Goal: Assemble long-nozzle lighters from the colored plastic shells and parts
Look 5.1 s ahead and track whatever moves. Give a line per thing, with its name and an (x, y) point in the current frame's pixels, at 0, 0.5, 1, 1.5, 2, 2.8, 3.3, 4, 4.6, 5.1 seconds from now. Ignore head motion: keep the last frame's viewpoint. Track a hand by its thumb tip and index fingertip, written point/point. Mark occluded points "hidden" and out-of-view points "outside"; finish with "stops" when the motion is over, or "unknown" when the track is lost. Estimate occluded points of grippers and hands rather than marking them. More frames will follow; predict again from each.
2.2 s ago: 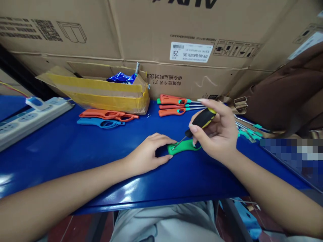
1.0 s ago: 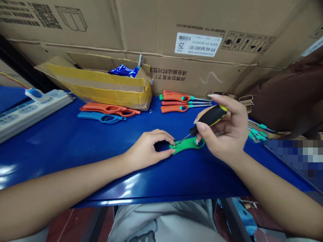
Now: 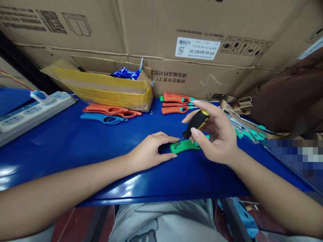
black and yellow screwdriver: (193, 126) (179, 126) (190, 125) (195, 125) (198, 129) (197, 126) (192, 126) (190, 132) (194, 130) (189, 127)
right hand: (191, 133)/(193, 104) (179, 132)/(167, 106) (192, 124)/(185, 109) (193, 126)/(189, 111) (198, 132)/(192, 109) (203, 122)/(191, 110) (199, 125)/(191, 109) (195, 132)/(187, 118) (193, 129)/(186, 115) (196, 125)/(182, 110)

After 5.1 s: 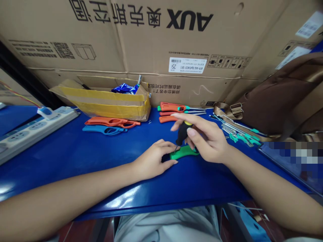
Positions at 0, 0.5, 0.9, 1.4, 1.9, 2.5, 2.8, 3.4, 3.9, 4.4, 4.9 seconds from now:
black and yellow screwdriver: (182, 134) (184, 135) (184, 134) (188, 137) (184, 135) (182, 135) (182, 135) (183, 137) (181, 142) (183, 139) (181, 138)
right hand: (188, 133)/(175, 120) (182, 133)/(178, 127) (182, 135)/(176, 124) (181, 138)/(178, 127) (187, 134)/(175, 123) (184, 134)/(177, 127) (189, 131)/(172, 123) (179, 141)/(173, 130) (177, 150)/(171, 136) (181, 142)/(173, 129) (179, 142)/(171, 130)

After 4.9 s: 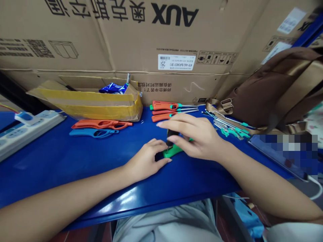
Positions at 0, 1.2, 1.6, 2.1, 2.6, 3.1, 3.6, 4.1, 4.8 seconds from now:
black and yellow screwdriver: (172, 136) (210, 111) (216, 113) (219, 120) (215, 120) hidden hidden hidden hidden
green long-nozzle lighter: (179, 148) (181, 149) (180, 147) (181, 147) (184, 144) (167, 98) (170, 103) (173, 105) (173, 105)
left hand: (172, 159)/(174, 152) (167, 156)/(174, 140) (171, 155)/(175, 142) (172, 156)/(175, 144) (174, 147)/(183, 142) (160, 99)/(165, 96) (162, 101)/(169, 100) (175, 120)/(173, 103) (176, 121)/(172, 103)
right hand: (170, 140)/(162, 129) (211, 102)/(213, 102) (219, 114)/(216, 111) (220, 131)/(215, 123) (214, 127)/(212, 120) (213, 124)/(208, 122) stops

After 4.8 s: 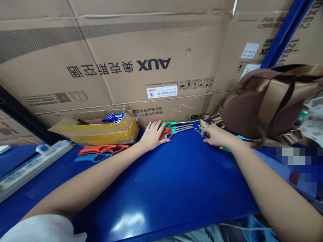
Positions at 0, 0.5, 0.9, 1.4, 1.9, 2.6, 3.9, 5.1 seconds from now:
orange plastic shell half: (98, 149) (98, 149) (98, 149) (97, 152) (92, 150) (158, 173) (159, 161) (168, 147)
orange plastic shell half: hidden hidden hidden hidden hidden (165, 176) (160, 165) (158, 156)
left hand: (169, 140)/(165, 124) (169, 140)/(165, 124) (169, 147)/(169, 131) (109, 157)/(110, 155) (98, 153)/(100, 154) (166, 181)/(166, 178) (152, 168)/(154, 153) (152, 174)/(160, 160)
right hand: (205, 140)/(202, 138) (201, 141)/(200, 137) (193, 139)/(194, 138) (168, 161)/(170, 164) (161, 161)/(164, 164) (164, 161)/(168, 165) (167, 169)/(165, 159) (173, 144)/(175, 145)

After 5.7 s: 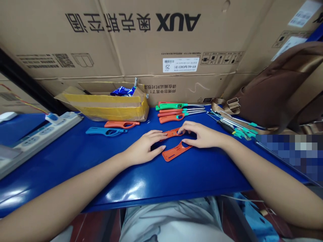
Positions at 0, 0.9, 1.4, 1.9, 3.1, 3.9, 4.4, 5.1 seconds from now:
black and yellow screwdriver: (224, 125) (224, 125) (219, 120) (208, 122) (210, 125) stops
left hand: (165, 147)/(172, 138) (164, 149)/(170, 139) (164, 145)/(169, 139) (165, 148)/(171, 140) (166, 152)/(173, 142) (189, 125)/(193, 121) (216, 98)/(213, 94) (216, 100)/(213, 98)
right hand: (184, 141)/(178, 136) (180, 141)/(178, 140) (219, 124)/(221, 123) (206, 125)/(207, 123) (234, 116)/(233, 115) (232, 108)/(232, 107) (230, 110)/(228, 108) (231, 111)/(231, 109)

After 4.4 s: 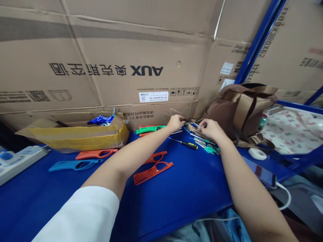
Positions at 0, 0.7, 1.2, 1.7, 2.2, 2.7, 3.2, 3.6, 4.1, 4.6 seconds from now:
metal nozzle with wires: (199, 126) (200, 125) (194, 121) (164, 142) (154, 153) (156, 151) (155, 154) (154, 158) (154, 164) (158, 164)
left hand: (188, 120)/(186, 117) (188, 122)/(186, 120) (186, 123)/(183, 122) (150, 179)/(156, 165) (143, 181)/(150, 167) (138, 171)/(143, 162) (134, 163)/(133, 156) (132, 162)/(135, 159) (135, 163)/(137, 163) (137, 166)/(140, 164)
right hand: (200, 129)/(199, 128) (201, 130)/(201, 129) (195, 123)/(195, 123) (164, 143)/(164, 143) (155, 155)/(155, 155) (158, 152)/(155, 153) (159, 154)/(155, 155) (156, 160)/(152, 159) (157, 165)/(154, 166) (153, 169)/(162, 166)

